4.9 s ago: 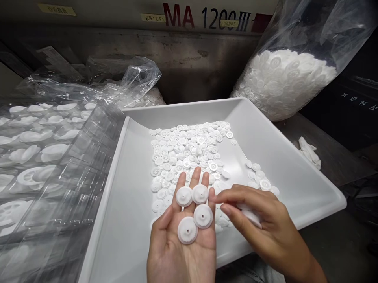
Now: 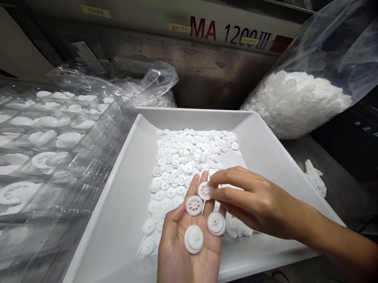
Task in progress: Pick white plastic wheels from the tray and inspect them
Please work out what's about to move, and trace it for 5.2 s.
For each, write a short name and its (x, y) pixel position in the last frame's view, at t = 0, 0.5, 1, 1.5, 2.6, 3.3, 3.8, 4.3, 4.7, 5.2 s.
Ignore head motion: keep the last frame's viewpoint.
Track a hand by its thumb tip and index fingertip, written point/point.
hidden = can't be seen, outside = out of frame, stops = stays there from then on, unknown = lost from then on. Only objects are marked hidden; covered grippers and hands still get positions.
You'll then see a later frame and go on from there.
handful of white plastic wheels: (202, 215) (197, 213) (198, 211) (202, 211) (201, 208) (199, 208) (198, 206) stops
left hand: (190, 204)/(191, 181) (187, 204)/(188, 179) (184, 205)/(181, 180) (185, 202)/(195, 177) (179, 203)/(190, 177) (189, 207)/(185, 178) (194, 206)/(185, 178) (195, 207)/(186, 177) (197, 208)/(184, 175) (192, 203)/(187, 175)
right hand: (223, 201)/(211, 200) (217, 218)/(209, 213) (220, 201)/(214, 192) (212, 234)/(203, 236) (208, 234)/(203, 214) (211, 242)/(201, 205) (215, 220)/(205, 199) (214, 214)/(211, 196) (214, 218)/(211, 196) (218, 217)/(210, 195)

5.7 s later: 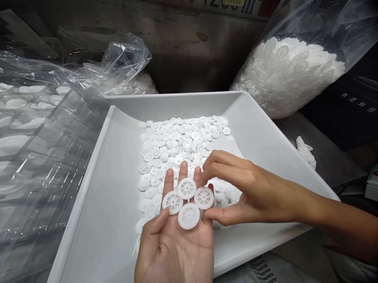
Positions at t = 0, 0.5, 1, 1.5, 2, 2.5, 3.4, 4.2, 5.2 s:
handful of white plastic wheels: (188, 202) (189, 204) (189, 204) (190, 202) (195, 203) (197, 201) (225, 217) (228, 218) (229, 222)
left hand: (169, 202)/(171, 172) (162, 200)/(170, 171) (160, 201)/(174, 171) (168, 203)/(174, 171) (176, 200)/(179, 170) (173, 197)/(180, 169) (199, 239)/(151, 194) (237, 232)/(161, 208) (235, 240)/(139, 218)
right hand: (208, 221)/(200, 191) (207, 220)/(200, 192) (207, 225)/(203, 195) (206, 218)/(192, 192) (205, 204)/(196, 192) (205, 199)/(196, 186) (246, 176)/(203, 149) (257, 176)/(216, 153) (261, 177)/(217, 156)

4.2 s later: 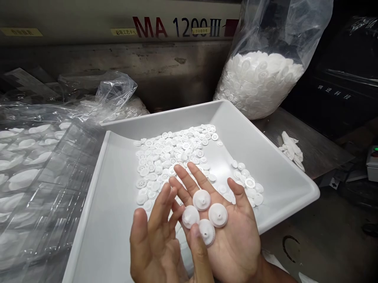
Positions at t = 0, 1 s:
left hand: (211, 226)/(133, 209) (210, 233)/(118, 217)

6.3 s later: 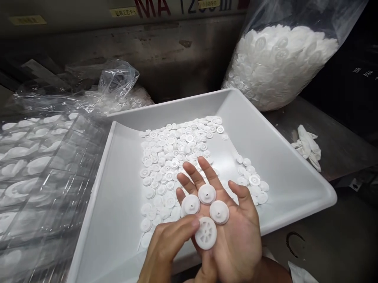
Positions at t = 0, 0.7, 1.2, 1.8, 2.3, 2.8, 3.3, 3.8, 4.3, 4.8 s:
handful of white plastic wheels: (206, 211) (205, 214) (202, 214) (200, 215) (200, 216) (198, 212) (203, 211) (200, 210) (183, 219) (166, 228)
left hand: (194, 240)/(196, 222) (195, 244)/(195, 231) (194, 243)/(192, 227) (194, 248)/(185, 222) (193, 252)/(190, 235) (194, 230)/(189, 257) (183, 234)/(184, 266) (144, 227)/(144, 207) unknown
right hand: (230, 178)/(201, 160) (233, 180)/(204, 160) (233, 184)/(201, 160) (232, 187)/(200, 161) (231, 185)/(199, 160) (231, 185)/(200, 161) (236, 186)/(206, 159) (234, 187)/(204, 160) (198, 208)/(160, 193) (177, 238)/(166, 200)

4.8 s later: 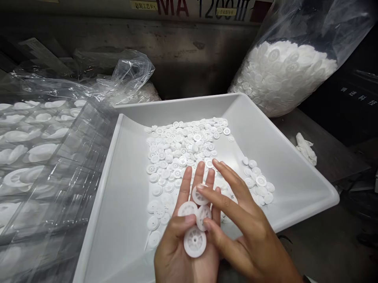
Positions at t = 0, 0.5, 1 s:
left hand: (187, 202)/(189, 174) (187, 199)/(183, 175) (178, 198)/(180, 174)
right hand: (206, 230)/(196, 191) (198, 231)/(197, 181) (204, 224)/(209, 222)

